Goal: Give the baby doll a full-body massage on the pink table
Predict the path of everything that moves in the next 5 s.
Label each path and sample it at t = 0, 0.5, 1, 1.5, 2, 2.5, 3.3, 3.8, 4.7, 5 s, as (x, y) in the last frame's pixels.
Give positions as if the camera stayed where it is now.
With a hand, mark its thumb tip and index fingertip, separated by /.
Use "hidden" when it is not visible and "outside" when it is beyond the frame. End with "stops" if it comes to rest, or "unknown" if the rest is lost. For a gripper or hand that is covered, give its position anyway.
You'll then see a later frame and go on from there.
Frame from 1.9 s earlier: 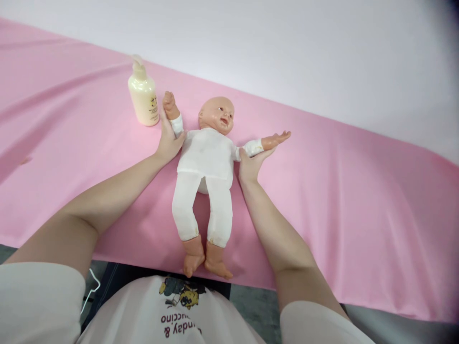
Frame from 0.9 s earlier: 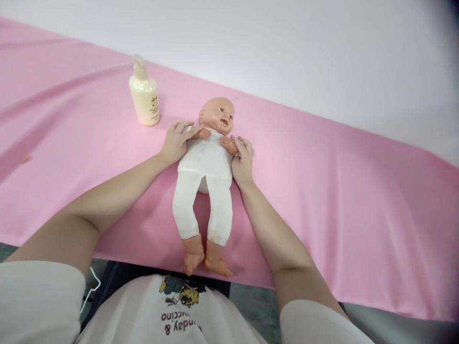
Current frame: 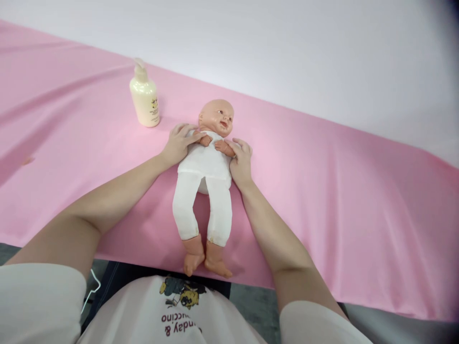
left hand: (193, 138)/(203, 136) (196, 141)/(205, 139) (198, 142)/(207, 141) (191, 135)/(188, 111) (188, 131)/(181, 106) (191, 137)/(200, 132) (186, 128)/(183, 108) (188, 132)/(190, 111) (188, 131)/(184, 114) (187, 131)/(183, 120)
right hand: (235, 156)/(224, 142) (234, 156)/(222, 144) (233, 158)/(221, 149) (240, 151)/(250, 133) (246, 146)/(263, 129) (235, 153)/(227, 139) (245, 149)/(263, 134) (243, 148)/(255, 129) (237, 146)/(248, 132) (237, 148)/(241, 138)

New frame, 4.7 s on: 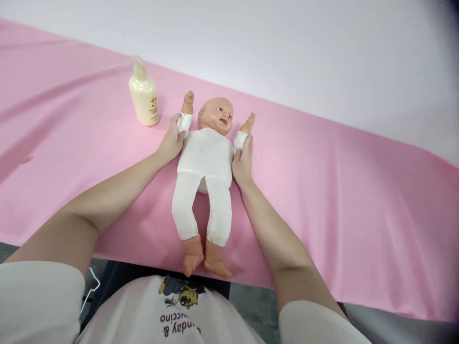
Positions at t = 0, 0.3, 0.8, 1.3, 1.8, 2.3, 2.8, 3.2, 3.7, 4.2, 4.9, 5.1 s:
left hand: (188, 130)/(184, 113) (187, 131)/(182, 119) (186, 134)/(184, 124) (181, 136)/(180, 118) (183, 132)/(184, 124) (179, 143)/(186, 140) (183, 143)/(186, 134) (184, 135)/(178, 117) (183, 134)/(186, 125) unknown
right hand: (237, 146)/(248, 132) (237, 147)/(242, 138) (236, 145)/(239, 139) (239, 148)/(248, 134) unknown

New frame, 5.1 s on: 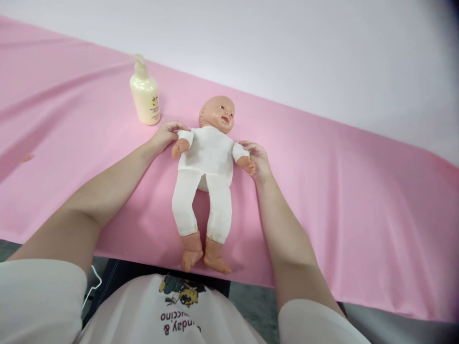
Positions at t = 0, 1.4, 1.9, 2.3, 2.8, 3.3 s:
left hand: (181, 139)/(187, 131) (187, 136)/(180, 120) (184, 131)/(186, 122) (186, 135)/(186, 120) (183, 139)/(187, 127) (183, 143)/(183, 139)

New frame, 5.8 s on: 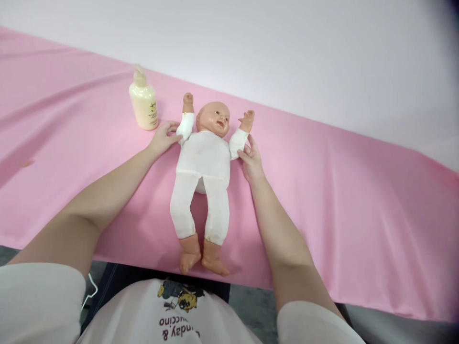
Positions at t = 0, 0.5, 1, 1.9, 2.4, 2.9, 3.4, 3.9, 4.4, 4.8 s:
left hand: (183, 138)/(181, 127) (180, 144)/(179, 138) (182, 150)/(176, 146) (183, 138)/(180, 125) (183, 136)/(183, 124) (185, 141)/(183, 123) (182, 146)/(181, 139) (183, 149)/(182, 142) (182, 138)/(180, 121) (184, 138)/(185, 125)
right hand: (237, 151)/(246, 135) (235, 158)/(239, 148) (230, 163)/(239, 162) (238, 151)/(244, 140) (237, 148)/(242, 141) (234, 153)/(239, 139) (233, 160)/(242, 160) (231, 162)/(240, 161) (236, 151)/(243, 142) (236, 149)/(232, 154)

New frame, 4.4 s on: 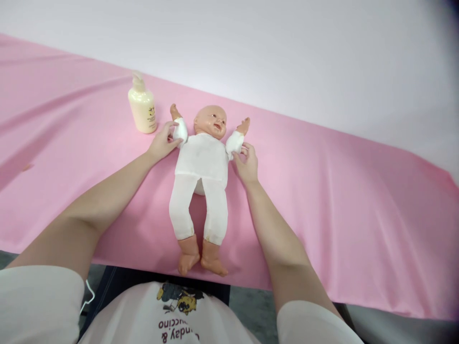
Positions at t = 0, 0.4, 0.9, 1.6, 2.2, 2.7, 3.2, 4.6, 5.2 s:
left hand: (181, 141)/(178, 125) (182, 141)/(183, 128) (182, 145)/(181, 128) (183, 145)/(181, 133) (182, 140)/(179, 135) (180, 150)/(181, 141) (172, 139)/(168, 127) (159, 125)/(149, 116) (187, 154)/(194, 139)
right hand: (233, 153)/(240, 144) (233, 151)/(230, 156) (233, 155)/(234, 147) (238, 153)/(239, 146) unknown

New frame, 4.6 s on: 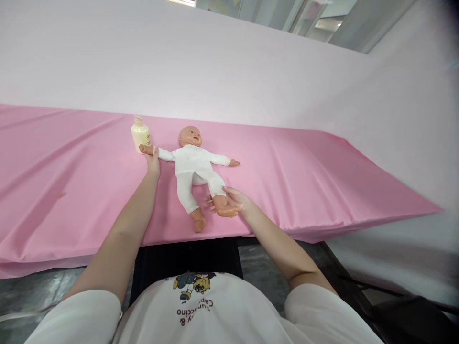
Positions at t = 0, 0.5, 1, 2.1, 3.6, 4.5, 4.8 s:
left hand: (157, 146)/(147, 142) (181, 162)/(184, 150) (184, 159)/(184, 150) (183, 159)/(180, 149) (166, 150)/(162, 146) (184, 159)/(181, 149) (170, 152)/(166, 147)
right hand: (216, 188)/(210, 196) (217, 161)/(205, 172) (224, 163)/(215, 179) (228, 175)/(210, 187) (246, 206)/(230, 209) (226, 176)/(212, 183) (233, 199)/(215, 200)

